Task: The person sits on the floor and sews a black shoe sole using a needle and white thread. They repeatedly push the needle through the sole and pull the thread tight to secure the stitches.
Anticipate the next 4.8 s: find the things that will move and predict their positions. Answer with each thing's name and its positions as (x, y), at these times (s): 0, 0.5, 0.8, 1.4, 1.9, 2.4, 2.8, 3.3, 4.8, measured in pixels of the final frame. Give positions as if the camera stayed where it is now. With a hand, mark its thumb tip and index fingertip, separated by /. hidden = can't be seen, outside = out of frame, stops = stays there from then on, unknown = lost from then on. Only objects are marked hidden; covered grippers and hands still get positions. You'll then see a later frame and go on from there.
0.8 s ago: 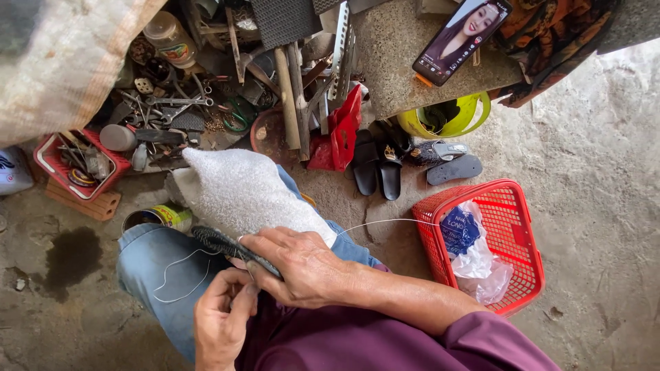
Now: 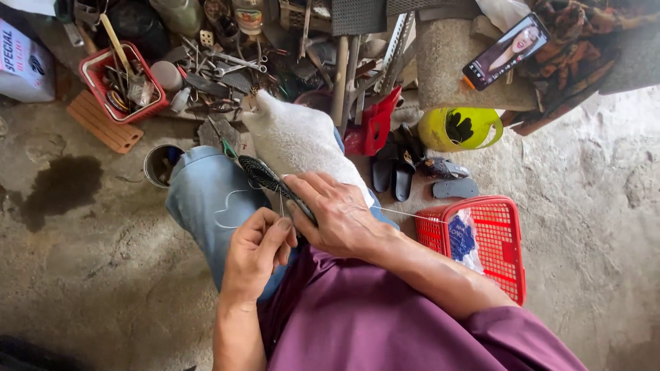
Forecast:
black stitched shoe sole: (274, 184) (314, 175) (326, 162) (326, 156) (312, 176) (280, 191) (280, 191) (318, 172) (329, 159)
needle with white thread: (282, 206) (306, 196) (321, 175) (322, 183) (189, 234) (248, 200) (265, 217) (302, 206) (331, 171)
left hand: (287, 221)/(290, 241) (310, 210)/(307, 227) (319, 183)/(317, 185) (315, 161)/(313, 156) (180, 259)/(182, 242) (254, 217)/(240, 188) (290, 215)/(300, 208) (325, 209)/(333, 185) (315, 203)/(328, 179)
right hand: (290, 208)/(281, 181) (338, 184)/(329, 171) (364, 176)/(356, 185) (359, 170)/(351, 171) (320, 211)/(324, 179) (381, 153)/(390, 160) (327, 189)/(332, 204) (362, 186)/(350, 181) (359, 171)/(367, 187)

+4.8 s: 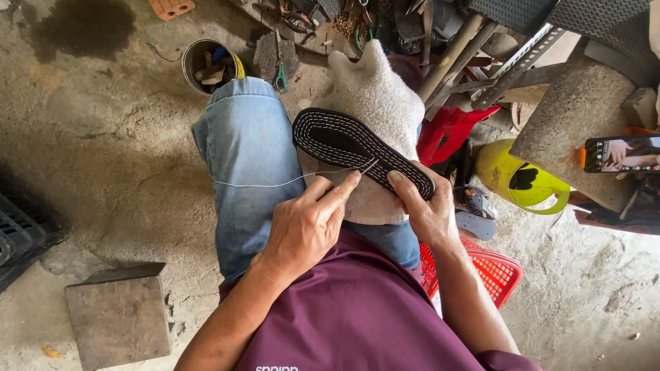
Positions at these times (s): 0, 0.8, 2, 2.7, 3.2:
black stitched shoe sole: (362, 151) (350, 159) (325, 174) (325, 174) (349, 164)
needle with white thread: (367, 168) (352, 169) (327, 174) (294, 182) (306, 187)
left hand: (341, 198)/(362, 177) (330, 188)/(358, 171) (318, 181)/(321, 182) (318, 218)/(274, 214) (312, 195)/(294, 204)
right hand: (392, 173)/(394, 192) (366, 194)/(364, 177) (346, 183)/(341, 171) (372, 217)/(368, 228) (379, 189)/(368, 165)

